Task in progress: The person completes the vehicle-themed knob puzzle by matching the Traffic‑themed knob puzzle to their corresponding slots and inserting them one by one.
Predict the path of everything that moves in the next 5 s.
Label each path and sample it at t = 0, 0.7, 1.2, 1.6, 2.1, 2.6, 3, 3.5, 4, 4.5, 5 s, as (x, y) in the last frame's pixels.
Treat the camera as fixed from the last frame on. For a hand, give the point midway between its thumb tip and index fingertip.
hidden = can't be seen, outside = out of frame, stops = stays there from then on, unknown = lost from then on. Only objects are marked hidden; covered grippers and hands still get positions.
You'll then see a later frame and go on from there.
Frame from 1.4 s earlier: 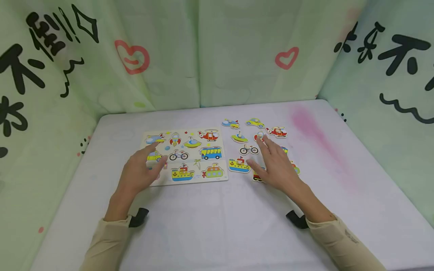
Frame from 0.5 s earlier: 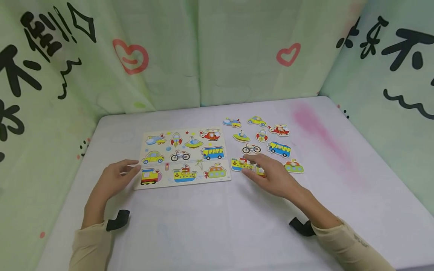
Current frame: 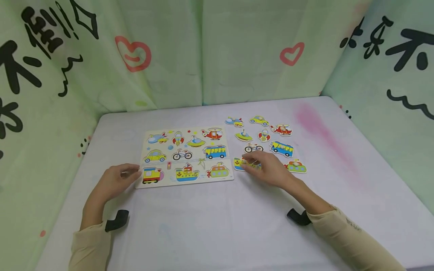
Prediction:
yellow and blue ship puzzle piece: (243, 164) (244, 164) (244, 164) (244, 165) (242, 163) (231, 162) (223, 163) (212, 165) (203, 168) (194, 172) (188, 174)
left hand: (149, 170) (147, 176) stops
right hand: (248, 162) (248, 160) (248, 161) (248, 161) (247, 159) (237, 160) (229, 161) (218, 162) (208, 165) (200, 169) (195, 171)

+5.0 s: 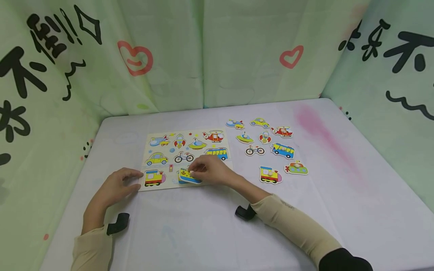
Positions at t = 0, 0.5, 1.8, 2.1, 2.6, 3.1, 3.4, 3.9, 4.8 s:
right hand: (197, 173) (194, 172) (192, 170) (197, 167) (207, 159) (220, 155) (227, 153) (238, 151) (251, 148)

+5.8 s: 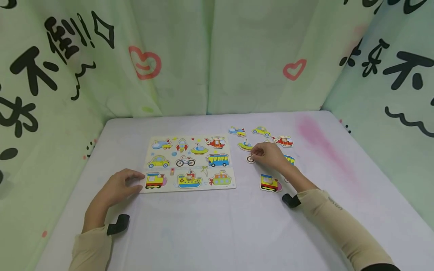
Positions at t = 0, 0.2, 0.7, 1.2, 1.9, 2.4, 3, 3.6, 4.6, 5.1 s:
bicycle puzzle piece: (256, 158) (256, 159) (256, 158) (251, 156) (242, 158) (237, 158) (230, 160) (221, 161) (206, 162) (200, 162)
right hand: (257, 155) (257, 156) (257, 155) (253, 154) (244, 156) (239, 157) (232, 157) (224, 159) (209, 160) (203, 160)

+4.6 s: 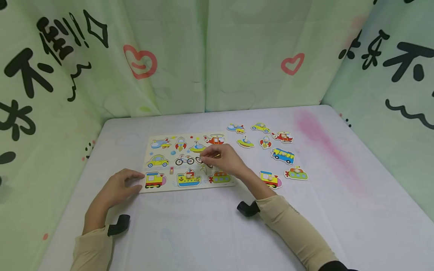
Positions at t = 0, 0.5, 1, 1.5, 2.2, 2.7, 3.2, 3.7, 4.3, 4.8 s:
bicycle puzzle piece: (205, 161) (199, 161) (194, 161) (189, 160) (186, 160) stops
right hand: (208, 158) (202, 158) (197, 158) (192, 157) (190, 156) (187, 156) (187, 158) (187, 158) (189, 153) (197, 150)

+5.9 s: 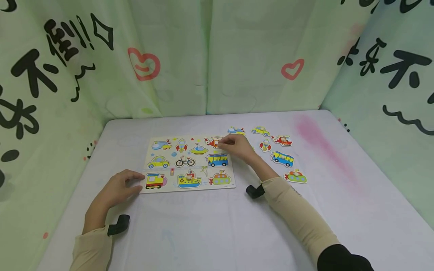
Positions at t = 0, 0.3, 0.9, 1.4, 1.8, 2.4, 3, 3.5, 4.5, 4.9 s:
yellow and blue UFO puzzle piece: (245, 145) (245, 145) (245, 145) (245, 145) (246, 146) (245, 146) (241, 145) (233, 147) (211, 150) (206, 150)
right hand: (225, 145) (231, 144) (244, 140) (249, 140) (249, 142) (250, 142) (246, 140) (237, 143) (216, 147) (211, 146)

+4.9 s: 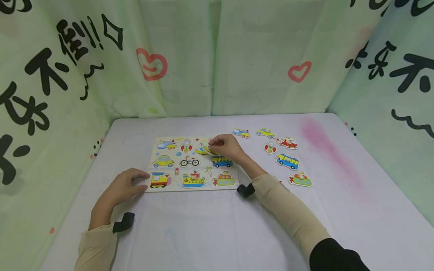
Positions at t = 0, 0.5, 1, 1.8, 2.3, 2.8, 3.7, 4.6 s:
right hand: (216, 146) (209, 148) (207, 147) (207, 148) (213, 140) (222, 135) (245, 127) (247, 130)

